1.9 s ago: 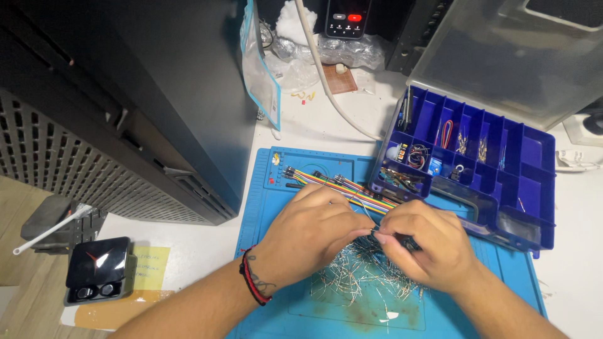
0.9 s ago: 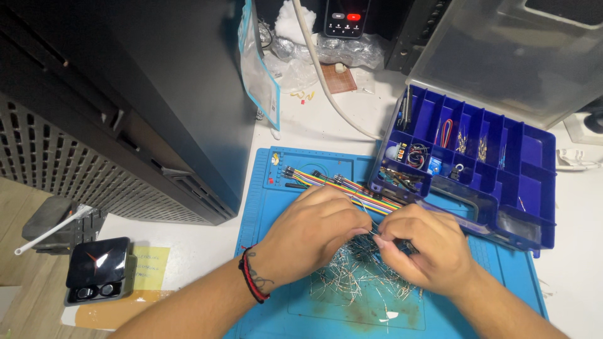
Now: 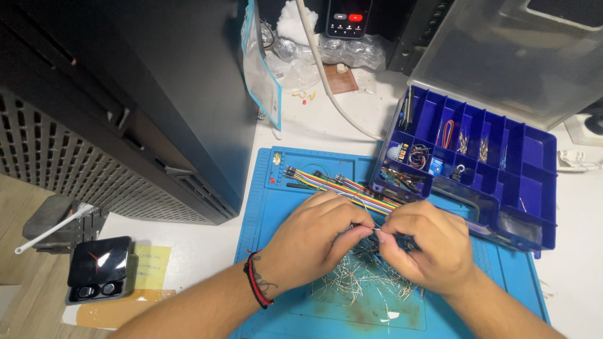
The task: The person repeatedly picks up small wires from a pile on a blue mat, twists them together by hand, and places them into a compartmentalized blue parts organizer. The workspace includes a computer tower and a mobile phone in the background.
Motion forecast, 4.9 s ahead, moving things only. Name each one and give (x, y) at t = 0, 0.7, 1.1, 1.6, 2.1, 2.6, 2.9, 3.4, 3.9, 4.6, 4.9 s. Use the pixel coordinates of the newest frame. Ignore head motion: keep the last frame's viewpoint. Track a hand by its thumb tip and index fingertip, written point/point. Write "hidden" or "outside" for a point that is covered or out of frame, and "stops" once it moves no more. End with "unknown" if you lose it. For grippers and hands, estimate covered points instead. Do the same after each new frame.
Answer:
right hand: (379, 230)/(388, 230) (373, 233)/(375, 228) (376, 236)/(381, 230) (373, 239)/(384, 234) (379, 239)/(384, 241) (381, 231)/(389, 227) (379, 230)/(390, 226) (378, 226)/(388, 223) (386, 227)/(379, 231) stops

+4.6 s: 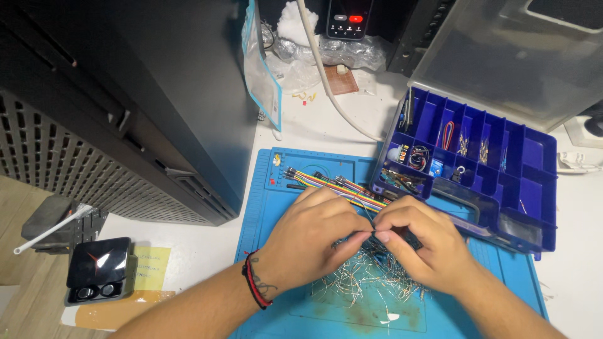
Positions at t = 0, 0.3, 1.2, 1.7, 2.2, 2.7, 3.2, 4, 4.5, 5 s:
small resistor with thin wire leads: (374, 232) (373, 234) (369, 231) (365, 228) (479, 141) hidden hidden hidden hidden hidden
left hand: (368, 235)/(368, 234) (367, 234)/(366, 235) (367, 229)/(367, 230) (368, 232)/(367, 231) (355, 209)/(360, 209) (348, 200)/(354, 196) (342, 232)/(339, 233) (365, 230)/(365, 216) (362, 229)/(363, 208) (371, 230)/(372, 227)
right hand: (382, 232)/(380, 229) (382, 233)/(378, 231) (364, 252)/(381, 206) (358, 253)/(373, 203) (467, 162)/(498, 116) (471, 162)/(514, 109) (391, 221)/(385, 211) (364, 247)/(375, 221) (369, 231)/(375, 224) (377, 228)/(388, 230)

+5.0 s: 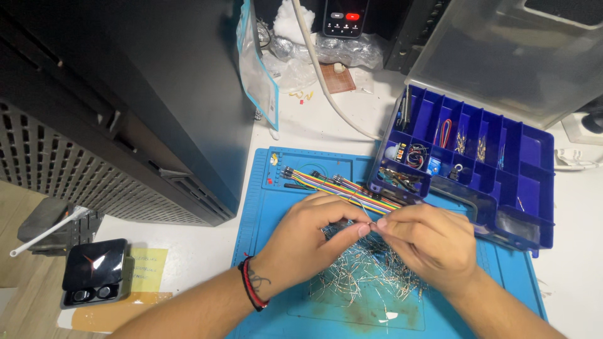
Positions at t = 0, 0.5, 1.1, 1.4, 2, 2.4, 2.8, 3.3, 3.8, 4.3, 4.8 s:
small resistor with thin wire leads: (373, 224) (373, 231) (371, 230) (371, 230) (370, 234) (370, 233) (371, 232) (373, 233) (372, 230) (374, 233) (371, 240)
left hand: (369, 230)/(370, 227) (368, 231)/(364, 229) (365, 230)/(366, 229) (366, 232)/(369, 229) (364, 231)/(368, 232) (363, 229)/(370, 230) (365, 229)/(370, 230) (366, 231)/(372, 232) (362, 229)/(365, 228) (368, 235)/(367, 231) (366, 238)/(367, 239)
right hand: (375, 228)/(385, 229) (364, 245)/(383, 230) (374, 233)/(380, 224) (373, 233)/(378, 229) (375, 235)/(376, 231) (374, 235)/(374, 231) (374, 235)/(375, 232) (375, 238)/(381, 236) (373, 236)/(385, 238) (377, 235)/(385, 237) (378, 241)/(375, 236)

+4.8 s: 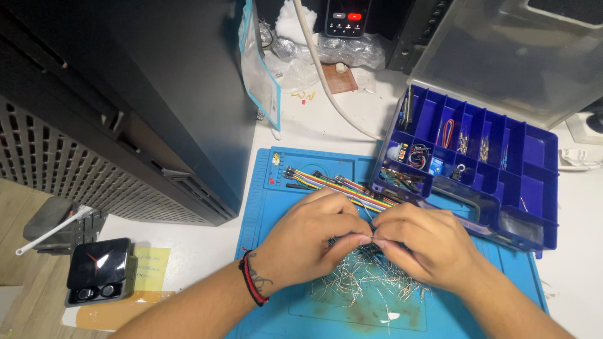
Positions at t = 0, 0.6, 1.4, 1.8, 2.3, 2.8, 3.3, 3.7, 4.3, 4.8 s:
small resistor with thin wire leads: (373, 239) (377, 235) (377, 231) (375, 232) (374, 230) (374, 229) (375, 231) (372, 230) (375, 231) (375, 225)
left hand: (368, 238)/(369, 238) (374, 241)/(375, 236) (367, 231)/(360, 227) (371, 236)/(374, 228) (368, 233)/(370, 229) (366, 232)/(365, 230) (368, 233)/(367, 231) (365, 230)/(362, 230) (368, 232)/(369, 229) (363, 225)/(364, 222)
right hand: (380, 240)/(377, 236) (380, 238)/(385, 234) (392, 236)/(397, 227) (372, 240)/(385, 230) (380, 232)/(383, 230) (386, 228)/(384, 228) (388, 226)/(384, 228) (386, 229)/(382, 229) (387, 231)/(386, 231) (388, 226)/(385, 226)

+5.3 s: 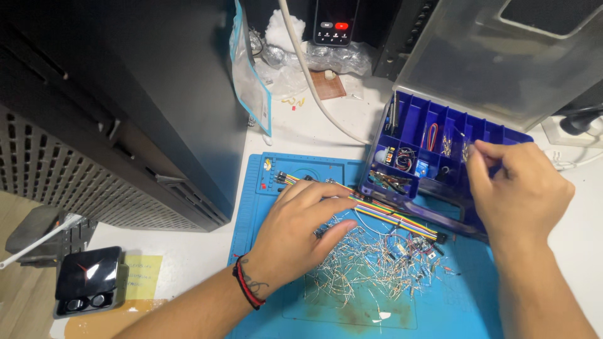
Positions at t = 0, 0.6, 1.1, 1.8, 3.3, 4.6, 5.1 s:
left hand: (353, 223)/(355, 205) (326, 234)/(347, 226) (337, 230)/(333, 238) (346, 237)/(344, 244) (366, 244)/(369, 236) (364, 244)/(369, 240) (365, 247)/(368, 246)
right hand: (480, 144)/(480, 152) (428, 178)/(424, 163) (387, 217)/(377, 209) (372, 228)/(366, 221) (374, 242)/(378, 239) (370, 244)/(375, 243) (373, 248)/(376, 248)

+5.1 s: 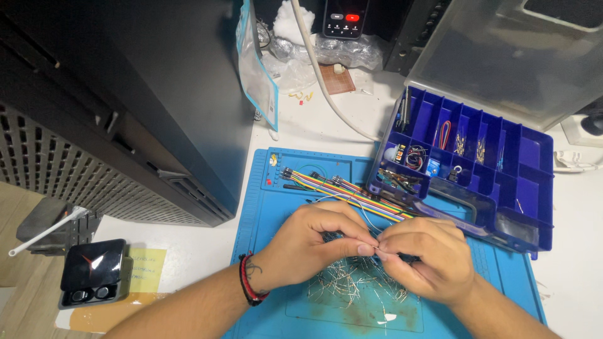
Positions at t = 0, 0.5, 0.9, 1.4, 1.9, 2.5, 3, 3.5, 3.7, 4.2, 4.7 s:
small resistor with thin wire leads: (377, 249) (369, 235) (372, 232) (369, 229) (372, 232) (371, 231) (370, 231) (370, 225) stops
left hand: (372, 249)/(375, 248) (359, 225)/(355, 225) (366, 235)/(369, 232) (365, 229)/(364, 226) (366, 231)/(364, 230) (364, 233)/(367, 231) (363, 233)/(368, 230) (360, 226)/(365, 223) stops
right hand: (379, 249)/(383, 250) (374, 258)/(381, 245) (370, 243)/(386, 224) (370, 237)/(378, 229) (368, 241)/(378, 230) (380, 234)/(376, 229) (378, 233)/(376, 227) (380, 229)/(382, 222) (375, 232)/(378, 225) (383, 228)/(379, 225) (375, 233)/(381, 221)

